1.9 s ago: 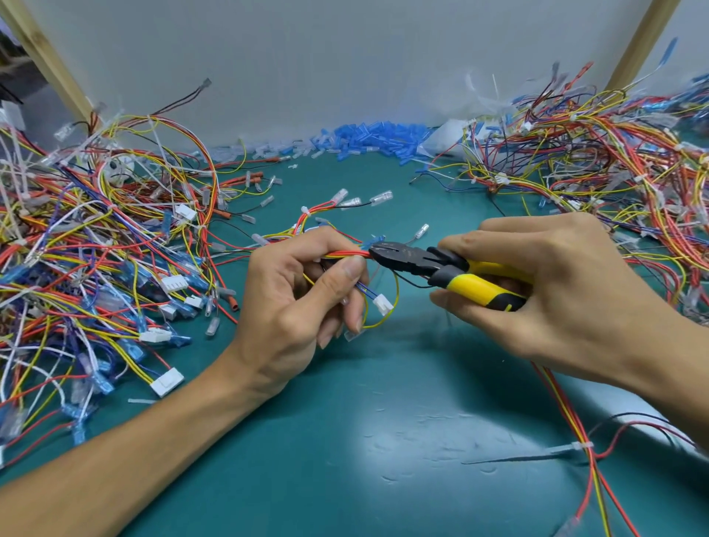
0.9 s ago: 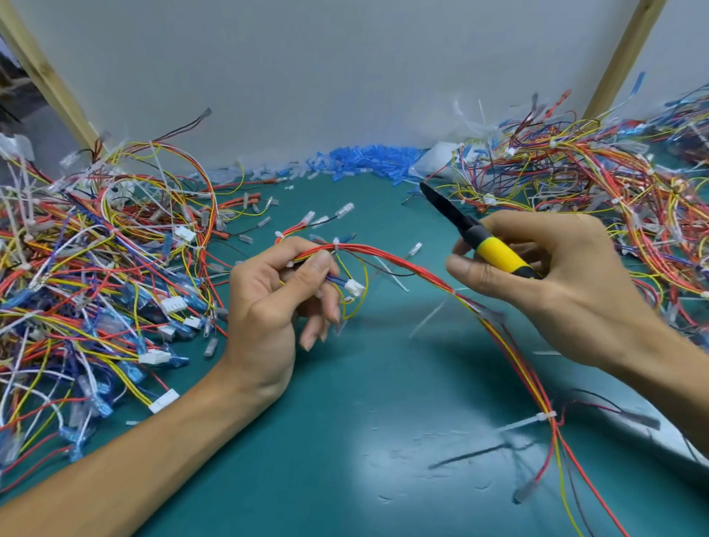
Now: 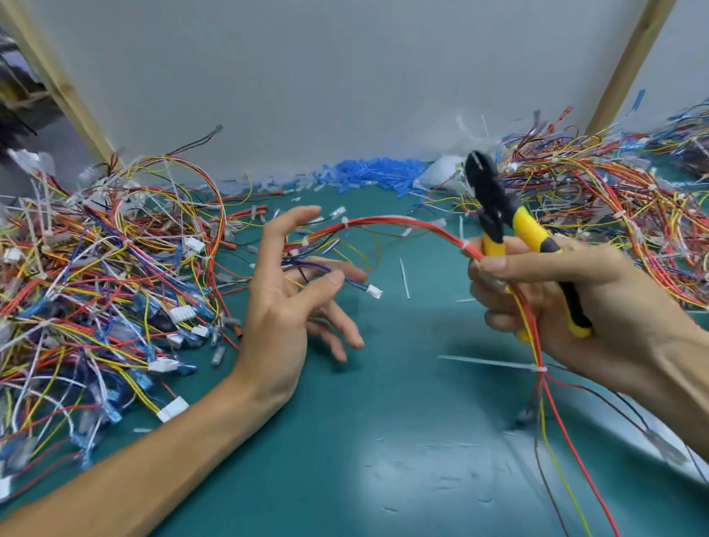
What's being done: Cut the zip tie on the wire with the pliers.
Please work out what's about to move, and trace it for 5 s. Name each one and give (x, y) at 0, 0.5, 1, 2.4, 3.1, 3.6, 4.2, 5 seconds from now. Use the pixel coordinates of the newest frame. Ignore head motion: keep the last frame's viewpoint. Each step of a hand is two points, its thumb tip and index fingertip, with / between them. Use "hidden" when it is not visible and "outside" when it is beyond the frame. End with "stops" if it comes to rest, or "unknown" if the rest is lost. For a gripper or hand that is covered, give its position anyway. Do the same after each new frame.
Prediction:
yellow and black cutting pliers: (507, 219) (525, 209) (492, 240) (471, 296) (482, 304) (480, 309) (481, 302) (467, 296)
red and yellow wire harness with zip ties: (443, 235) (460, 239) (446, 276) (395, 301) (399, 304) (399, 308) (399, 303) (402, 289)
left hand: (341, 275)/(323, 210) (327, 255)/(308, 187) (366, 291)/(375, 231) (369, 298)/(373, 309) (369, 297)/(372, 307) (373, 300)/(377, 307) (374, 298)/(382, 299) (368, 288)/(379, 301)
right hand: (483, 279)/(475, 268) (487, 264)/(480, 244) (468, 295)/(466, 283) (472, 327)/(464, 303) (486, 336)/(493, 322) (496, 346)/(488, 332) (498, 336)/(491, 326) (470, 335)/(467, 321)

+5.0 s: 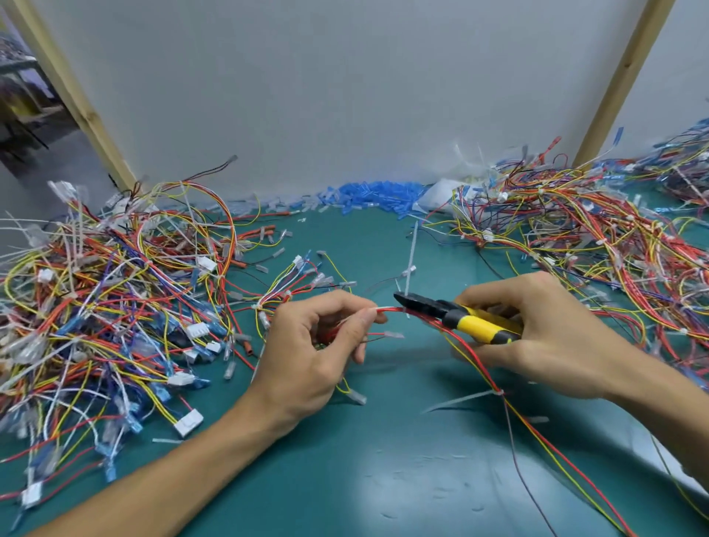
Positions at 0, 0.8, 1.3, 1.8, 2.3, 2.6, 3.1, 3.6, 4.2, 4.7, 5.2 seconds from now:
yellow and black cutting pliers: (460, 318) (461, 326) (456, 328) (451, 328) (452, 330) (451, 327) (451, 338) (449, 333) (446, 334) (456, 329) (457, 334)
red and yellow wire harness with zip ties: (401, 311) (389, 324) (387, 320) (379, 314) (378, 321) (380, 321) (376, 324) (376, 320) (373, 316) (380, 319) (379, 319)
left hand: (369, 310)/(380, 322) (367, 319)/(373, 334) (364, 313)/(370, 324) (361, 310)/(370, 319) (372, 323)/(400, 325) (373, 317)/(391, 335) (373, 318)/(391, 330) (365, 317)/(385, 328) stops
right hand: (463, 354)/(460, 341) (471, 352)/(441, 329) (463, 347)/(438, 325) (458, 348)/(457, 345) (462, 341)/(467, 344) (471, 348)/(456, 334) (451, 343)/(456, 350) (470, 358)/(446, 348) (467, 354)/(433, 332) (482, 350)/(455, 342) (483, 355)/(451, 351)

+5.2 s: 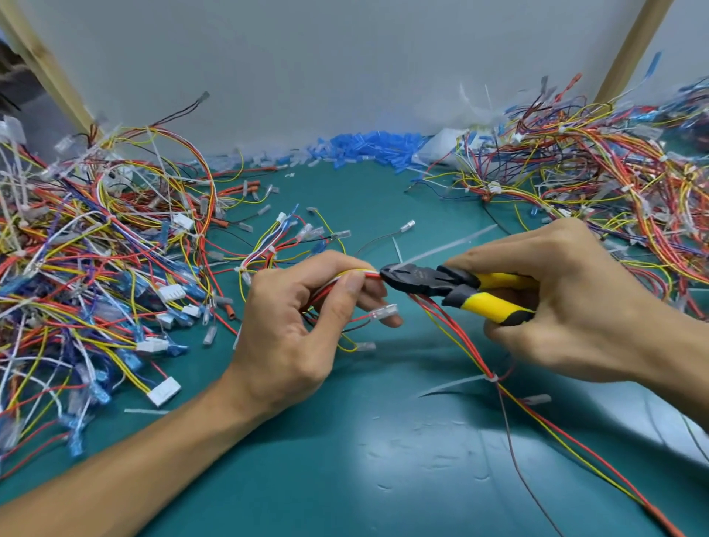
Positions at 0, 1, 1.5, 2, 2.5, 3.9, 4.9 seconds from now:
yellow and black cutting pliers: (463, 291) (457, 283) (462, 279) (466, 281) (499, 226) (537, 208) (473, 266)
red and yellow wire harness with zip ties: (374, 275) (373, 268) (377, 270) (379, 271) (382, 255) (402, 188) (361, 391)
left hand: (352, 270)/(376, 286) (354, 265)/(375, 281) (353, 267)/(374, 283) (351, 270)/(376, 282) (336, 249)/(364, 268) (342, 257)/(342, 192) (402, 307)/(431, 283)
right hand: (491, 315)/(455, 310) (462, 292)/(441, 289) (462, 288)/(446, 275) (484, 286)/(457, 291) (469, 258)/(485, 274) (468, 254)/(483, 257) (420, 304)/(436, 314)

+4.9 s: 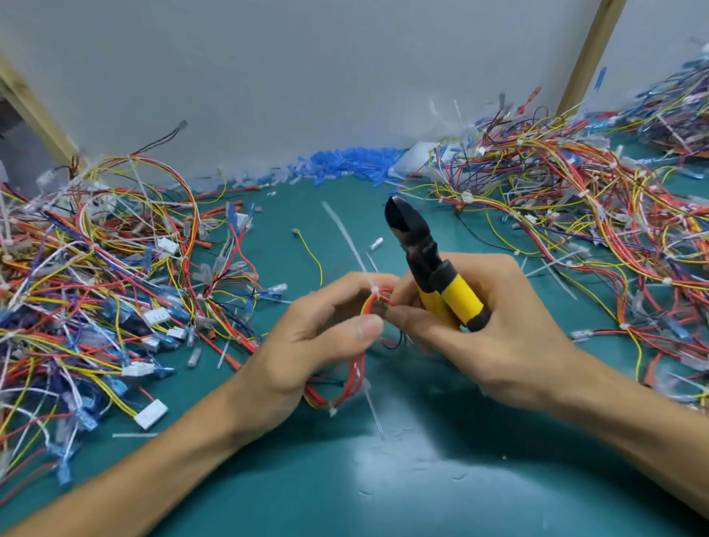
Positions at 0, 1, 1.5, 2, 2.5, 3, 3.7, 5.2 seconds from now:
yellow and black cutting pliers: (436, 277) (455, 231) (452, 247) (449, 256) (481, 227) (433, 261) (414, 304) (420, 322)
red and yellow wire harness with zip ties: (338, 401) (343, 395) (346, 379) (353, 355) (378, 317) (315, 271) (337, 291) (345, 303)
left hand: (373, 319)/(403, 294) (379, 331)/(395, 361) (383, 319)/(382, 346) (395, 335)/(372, 384) (387, 316)/(396, 352) (325, 268)/(337, 310) (359, 287)/(357, 319) (362, 295)/(357, 331)
right hand: (390, 315)/(405, 324) (418, 270)/(414, 295) (409, 284)/(410, 309) (405, 298)/(421, 318) (428, 259)/(449, 285) (413, 285)/(416, 289) (395, 311)/(416, 314) (407, 331)/(440, 338)

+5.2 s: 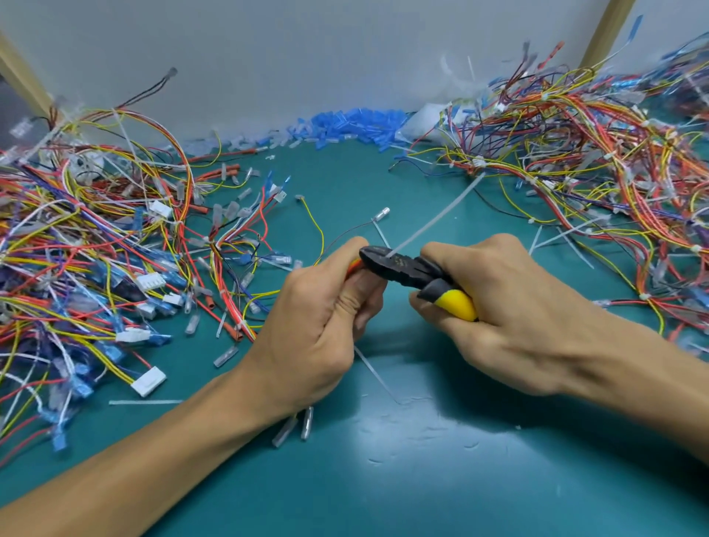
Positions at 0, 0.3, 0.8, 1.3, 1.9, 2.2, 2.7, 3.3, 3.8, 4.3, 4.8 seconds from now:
yellow and black cutting pliers: (434, 288) (429, 279) (430, 283) (427, 280) (432, 283) (428, 278) stops
red and yellow wire harness with zip ties: (354, 267) (348, 260) (347, 261) (345, 259) (352, 262) (350, 259) (346, 252) (342, 250) (342, 248) (340, 249) (338, 241)
left hand: (373, 258)/(367, 297) (372, 247)/(365, 289) (374, 248)/(370, 287) (371, 246)/(367, 288) (380, 250)/(377, 291) (378, 246)/(376, 287) (368, 242)/(369, 284) (361, 242)/(366, 283) (359, 242)/(364, 280) (359, 242)/(364, 281) (352, 239)/(357, 280)
right hand: (420, 298)/(456, 305) (411, 288)/(444, 291) (412, 293)/(441, 298) (406, 289)/(439, 296) (408, 291)/(451, 304) (405, 292)/(452, 295) (404, 290)/(451, 292) (404, 292)/(451, 288) (405, 292)/(453, 300) (404, 297)/(455, 303) (393, 318)/(452, 311)

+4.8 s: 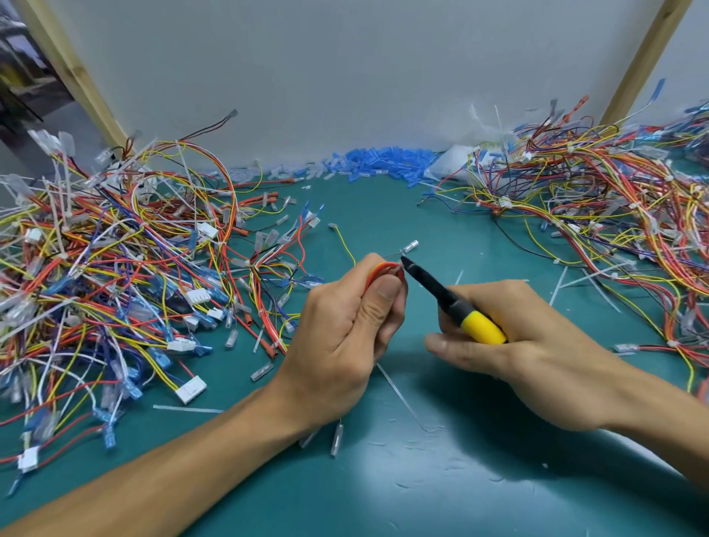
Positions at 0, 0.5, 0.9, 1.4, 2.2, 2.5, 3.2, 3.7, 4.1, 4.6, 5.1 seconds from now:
yellow and black cutting pliers: (461, 310) (483, 280) (459, 311) (466, 308) (479, 281) (574, 218) (555, 223) (510, 249) (502, 258) (539, 237) (588, 208)
red and yellow wire harness with zip ties: (380, 272) (378, 274) (384, 285) (381, 277) (413, 310) (409, 282) (389, 293) (373, 330) (360, 350) (385, 321) (425, 329)
left hand: (394, 271)/(394, 309) (394, 271)/(402, 304) (404, 279)/(413, 310) (397, 275)/(408, 303) (434, 322)/(418, 292) (380, 310)/(378, 269) (308, 256)/(327, 244) (319, 254)/(321, 238) (316, 269)/(326, 237) (324, 266)/(335, 224) (386, 219)/(355, 249)
right hand: (426, 346)/(482, 344) (448, 316)/(486, 322) (428, 329)/(473, 331) (440, 327)/(482, 329) (426, 305)/(435, 294) (517, 218)/(524, 230) (497, 246)/(494, 253) (469, 269)/(479, 283) (459, 276)/(473, 290) (486, 253)/(496, 270) (526, 200)/(550, 227)

